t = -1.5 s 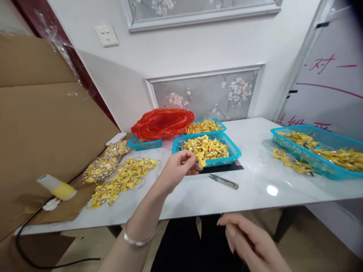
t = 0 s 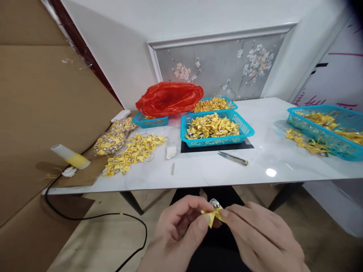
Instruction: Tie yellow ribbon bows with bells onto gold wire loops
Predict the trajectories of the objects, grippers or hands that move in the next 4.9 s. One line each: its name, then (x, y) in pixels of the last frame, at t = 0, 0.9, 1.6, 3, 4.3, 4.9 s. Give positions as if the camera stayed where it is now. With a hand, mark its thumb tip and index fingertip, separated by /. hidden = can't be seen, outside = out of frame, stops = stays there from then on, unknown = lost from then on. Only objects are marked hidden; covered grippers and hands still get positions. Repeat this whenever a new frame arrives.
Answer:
yellow ribbon bow with bell and loop: (214, 213) (214, 207) (210, 221) (212, 215) (215, 219) (188, 201)
left hand: (213, 212)/(214, 212) (211, 208)/(209, 204) (212, 202)/(213, 213) (213, 217)/(208, 208) (218, 227)/(214, 223) (189, 209)/(187, 194)
right hand: (230, 216)/(220, 216) (212, 213)/(215, 233) (217, 221)/(222, 239) (218, 224)/(217, 239) (220, 204)/(222, 225) (221, 205)/(212, 218)

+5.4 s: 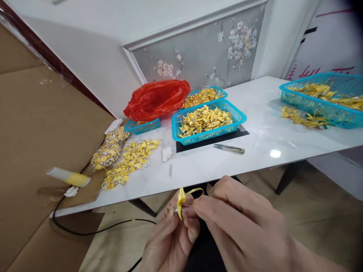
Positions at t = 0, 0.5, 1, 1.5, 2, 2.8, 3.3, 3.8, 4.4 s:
yellow ribbon bow with bell and loop: (181, 202) (188, 205) (200, 215) (201, 220) (202, 211) (203, 210) (207, 213) (208, 213) (202, 210)
left hand: (186, 214)/(182, 194) (181, 214)/(179, 203) (196, 225)/(189, 214) (208, 240)/(194, 218) (192, 214)/(198, 206) (196, 209)/(205, 209) (197, 211)/(209, 211) (196, 216)/(206, 209) (198, 217)/(200, 204)
right hand: (207, 205)/(197, 221) (212, 207)/(200, 221) (214, 213)/(209, 224) (212, 219)/(204, 225) (211, 216)/(202, 220) (214, 214)/(200, 214) (213, 213)/(204, 217) (212, 214)/(207, 223) (209, 213)/(206, 223)

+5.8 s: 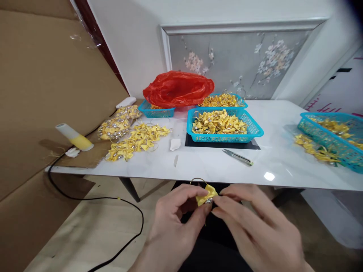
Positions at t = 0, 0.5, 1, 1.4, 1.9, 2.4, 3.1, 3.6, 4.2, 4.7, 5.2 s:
yellow ribbon bow with bell and loop: (208, 196) (188, 184) (201, 196) (215, 201) (216, 206) (215, 209) (210, 201) (208, 203) (213, 206) stops
needle with yellow thread: hidden (222, 221) (231, 215) (223, 224) (224, 226) (222, 223) (219, 218) (222, 219) (222, 218) (219, 224) (217, 223)
left hand: (211, 203)/(215, 198) (191, 187)/(191, 183) (201, 202)/(201, 191) (203, 208)/(195, 187) (215, 204)/(216, 217) (217, 201)/(212, 204) (204, 198)/(204, 202) (201, 201)/(204, 204) (204, 204)/(210, 206) (205, 206)/(211, 213) (204, 208)/(212, 212)
right hand: (224, 204)/(211, 200) (256, 224)/(249, 240) (247, 208)/(236, 197) (221, 191)/(226, 209) (222, 193)/(226, 211) (217, 197)/(223, 215) (236, 215)/(228, 218) (233, 209)/(219, 206) (232, 210)/(219, 209) (227, 209)/(218, 216) (227, 213)/(212, 211)

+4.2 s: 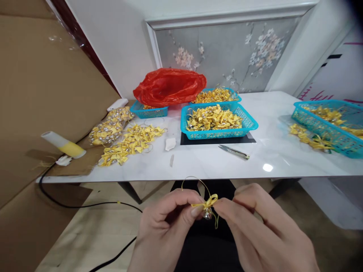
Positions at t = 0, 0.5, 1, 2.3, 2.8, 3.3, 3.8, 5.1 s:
yellow ribbon bow with bell and loop: (208, 207) (209, 208) (208, 209) (207, 209) (208, 217) (213, 227) (216, 236) (214, 220)
needle with yellow thread: (217, 219) (215, 225) (212, 225) hidden hidden (215, 185) (221, 181) hidden
left hand: (198, 205)/(204, 208) (199, 208)/(204, 216) (199, 210)/(205, 215) (201, 209)/(208, 211) (199, 206)/(216, 218) (214, 220)/(214, 220) (215, 226)/(216, 225) (217, 225)/(215, 211)
right hand: (228, 210)/(214, 210) (222, 209)/(213, 217) (222, 213)/(206, 212) (217, 210)/(215, 216) (213, 198)/(207, 209) (213, 164)/(220, 169) (239, 144)/(243, 151) (219, 209)/(220, 224)

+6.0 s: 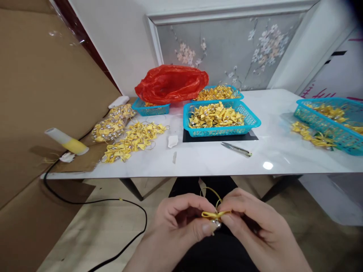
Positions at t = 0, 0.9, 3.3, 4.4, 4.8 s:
yellow ribbon bow with bell and loop: (215, 218) (214, 218) (216, 212) (212, 217) (219, 231)
left hand: (221, 224)/(219, 216) (231, 251)/(217, 211) (213, 209)/(212, 218) (211, 220)/(212, 216) (214, 221)/(218, 235)
right hand: (224, 213)/(219, 221) (227, 215)/(222, 218) (236, 242)/(215, 222) unknown

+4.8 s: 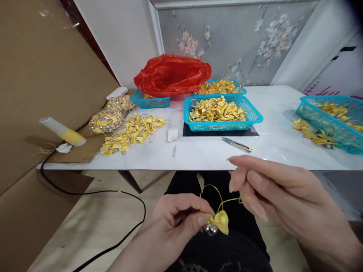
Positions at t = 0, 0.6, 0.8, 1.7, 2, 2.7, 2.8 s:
yellow ribbon bow with bell and loop: (217, 223) outside outside (213, 230) (213, 228) (213, 226) (212, 229)
needle with yellow thread: (235, 199) (236, 179) (239, 183) (221, 193) (218, 192) (222, 192) (223, 193)
left hand: (213, 214)/(216, 226) outside outside (217, 234)/(218, 229) (222, 242)/(216, 229) (220, 233)/(215, 217) (219, 235)/(215, 220)
right hand: (246, 175)/(230, 160) (257, 139)/(256, 146) (268, 150)/(259, 154) (221, 222)/(222, 232) (218, 213)/(223, 232) (220, 218)/(222, 232) (222, 218)/(222, 232)

